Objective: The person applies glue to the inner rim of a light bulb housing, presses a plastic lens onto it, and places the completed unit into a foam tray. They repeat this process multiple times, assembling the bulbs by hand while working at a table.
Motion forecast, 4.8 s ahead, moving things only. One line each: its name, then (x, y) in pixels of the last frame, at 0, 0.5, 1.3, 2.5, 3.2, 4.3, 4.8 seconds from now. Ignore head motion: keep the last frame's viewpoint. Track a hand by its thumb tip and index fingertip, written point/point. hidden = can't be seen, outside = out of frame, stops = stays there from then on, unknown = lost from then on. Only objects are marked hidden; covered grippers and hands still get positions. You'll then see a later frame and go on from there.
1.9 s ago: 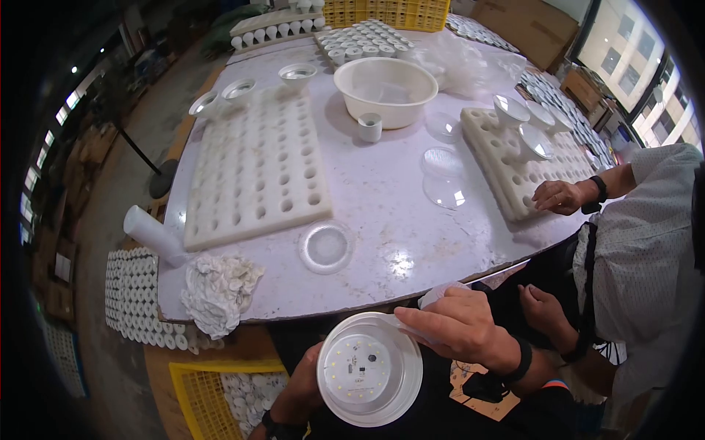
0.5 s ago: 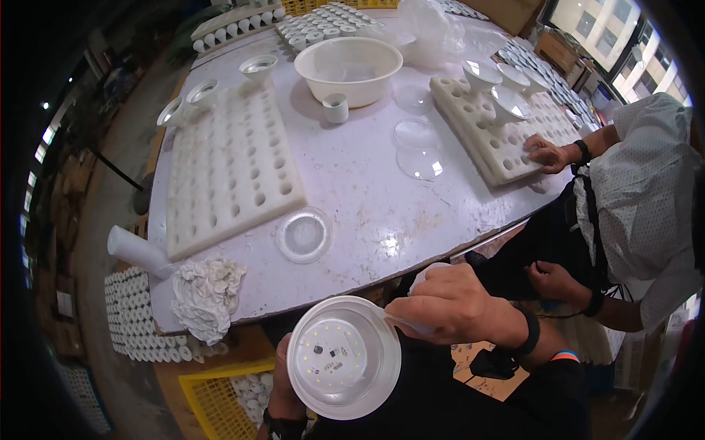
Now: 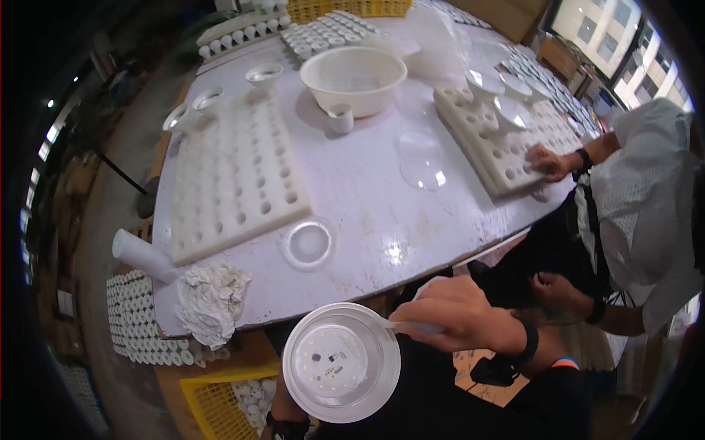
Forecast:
white LED bulb housing: (342, 362) (314, 351) (351, 360) (302, 346) (488, 209) (532, 220) (532, 220)
translucent glue squeeze bottle: (430, 306) (415, 309) (414, 300) (432, 332) (473, 321) (407, 259) (377, 241)
left hand: (304, 339)/(326, 329) (326, 279)/(348, 267) (325, 343)/(332, 336) (285, 323)/(318, 308) (433, 243)/(430, 223) (369, 249)/(360, 222) (276, 143)/(283, 140)
right hand: (402, 328)/(400, 314) (392, 318)/(388, 290) (385, 316)/(371, 294) (429, 304)/(418, 305) (496, 263)/(467, 289) (405, 247)/(422, 222) (368, 234)/(386, 195)

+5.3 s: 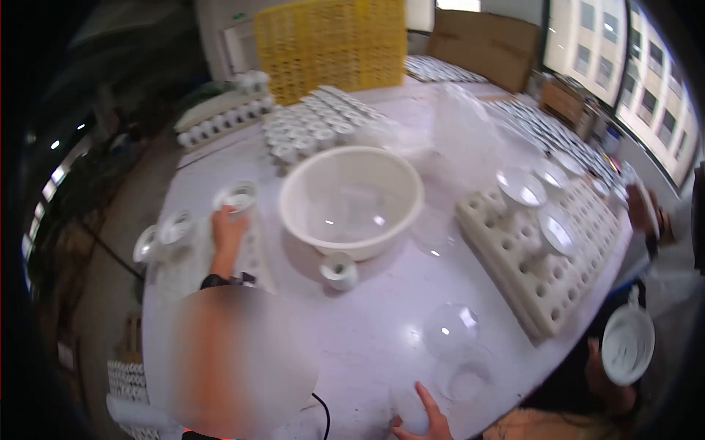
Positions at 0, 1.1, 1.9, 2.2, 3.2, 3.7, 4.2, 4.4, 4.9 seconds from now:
white LED bulb housing: (236, 201) hidden outside outside outside outside outside outside outside
translucent glue squeeze bottle: (409, 410) (400, 422) stops
clear round plastic lens: (465, 376) (459, 366) (559, 331) (566, 295) (561, 292) (516, 415) outside outside outside
left hand: (241, 218)/(228, 205) outside outside outside outside outside outside outside outside
right hand: (391, 428)/(415, 382) (484, 365)/(501, 339) (581, 328)/(582, 312) (580, 305)/(587, 283) (576, 296)/(581, 282) (538, 384)/(530, 364) outside outside outside

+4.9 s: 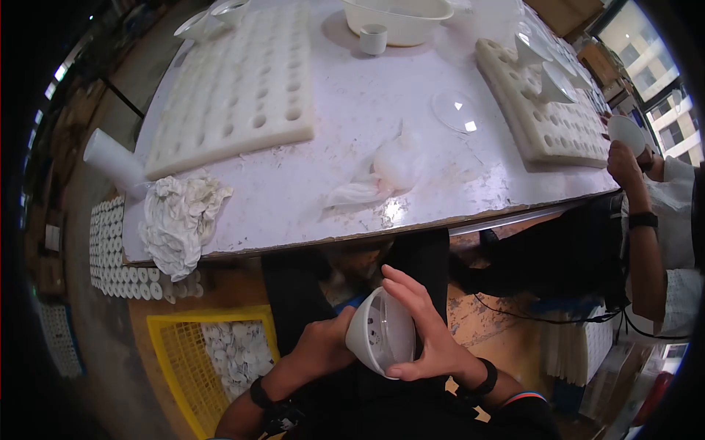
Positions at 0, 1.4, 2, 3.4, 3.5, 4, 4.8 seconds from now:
white LED bulb housing: (377, 332) (376, 315) (349, 298) (493, 161) (491, 157) (488, 151) (363, 143)
clear round plastic lens: (393, 329) (379, 311) (351, 283) hidden hidden hidden (494, 161)
left hand: (367, 343)/(357, 317) (379, 349)/(381, 333) (361, 334)/(373, 325) (482, 179)/(469, 152) (481, 180)/(470, 153) (475, 173)/(462, 149) (382, 181)/(376, 162)
right hand: (386, 376)/(388, 282) (392, 280)/(373, 269) (395, 284)/(376, 278) (445, 253)/(434, 245) (449, 249)/(438, 242) (467, 235)/(457, 225) (399, 160)/(397, 166)

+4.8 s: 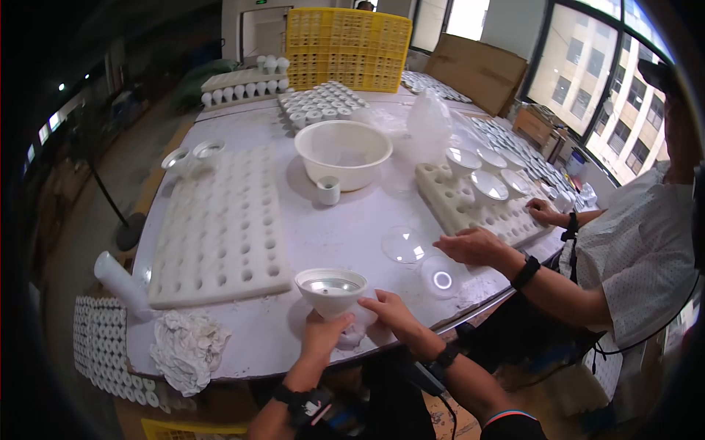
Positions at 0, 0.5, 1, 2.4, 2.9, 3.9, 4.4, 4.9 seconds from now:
white LED bulb housing: (331, 291) (332, 353) (316, 384) (357, 424) (358, 426) (340, 422) (342, 422) (338, 406)
translucent glue squeeze bottle: (355, 327) (355, 315) (394, 332) (398, 373) (396, 377) (395, 377) (403, 374) (395, 374)
left hand: (349, 318)/(342, 304) (346, 363)/(340, 342) (331, 413)/(328, 395) (322, 406)/(341, 404) (318, 405)/(337, 415) (309, 388)/(343, 380) (318, 393)/(340, 386) (308, 387)/(332, 373)
right hand: (359, 301)/(359, 302) (341, 324)/(341, 310) (381, 326)/(383, 306) (378, 387)/(362, 362) (377, 393)/(358, 369) (380, 387)/(372, 373) (388, 384)/(378, 374) (377, 378)/(370, 355)

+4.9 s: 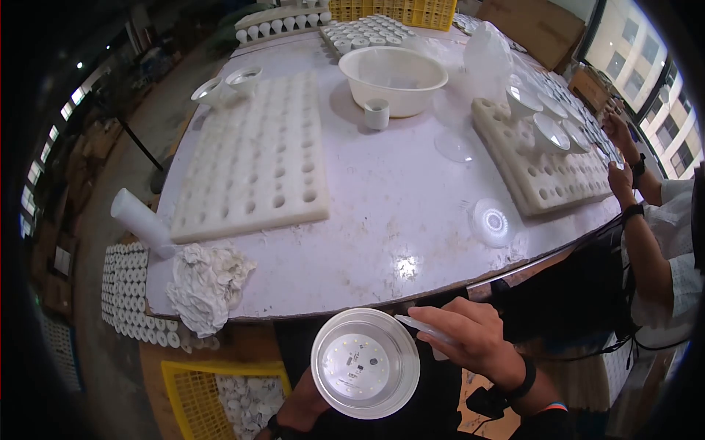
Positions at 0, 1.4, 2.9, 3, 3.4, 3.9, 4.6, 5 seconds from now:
translucent glue squeeze bottle: (441, 333) (435, 328) (454, 336) (455, 332) (447, 329) (434, 333) stops
right hand: (417, 337)/(417, 307) (411, 334)/(409, 315) (427, 333)/(430, 312) (430, 331)/(432, 306) (425, 324)/(425, 296) (408, 331)/(405, 309) (404, 336)/(394, 312) (407, 337)/(402, 318)

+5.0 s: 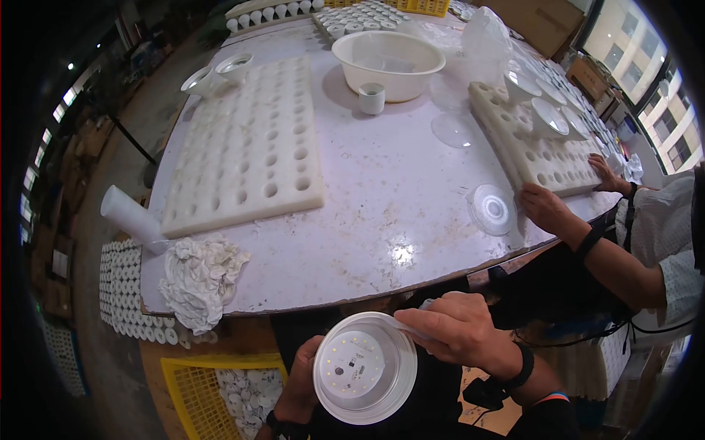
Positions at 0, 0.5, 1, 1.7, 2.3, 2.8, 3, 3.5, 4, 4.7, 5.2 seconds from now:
white LED bulb housing: (365, 367) (353, 365) (328, 334) (456, 189) (432, 167) stops
white LED bulb housing: (233, 67) (233, 67) (233, 67) (233, 67) (233, 67) (233, 67) (231, 69) (242, 47) (178, 164) (277, 289) (332, 284)
translucent glue squeeze bottle: (434, 322) (437, 323) (463, 344) (497, 328) (401, 239) (391, 228) stops
clear round plastic lens: (453, 131) (453, 131) (453, 131) (453, 131) (453, 131) (453, 131) (453, 131) (453, 131) (452, 127) (479, 227) (483, 263)
left hand: (334, 346)/(343, 339) (314, 338)/(335, 327) (308, 322)/(332, 305) (446, 205)/(439, 181) (334, 197)/(342, 190) (229, 98)/(220, 86) (231, 90)/(221, 76) (225, 66)/(219, 68) (148, 192)/(177, 160) (268, 328)/(307, 286) (374, 318)/(368, 308)
right hand: (408, 331)/(402, 311) (415, 336)/(411, 321) (475, 297)/(448, 298) (502, 285)/(482, 284) (400, 200)/(410, 177) (385, 210)/(405, 173) (389, 218)/(396, 190) (391, 198)/(401, 171) (432, 139)/(455, 112) (466, 241)/(492, 189) (474, 289)/(488, 230)

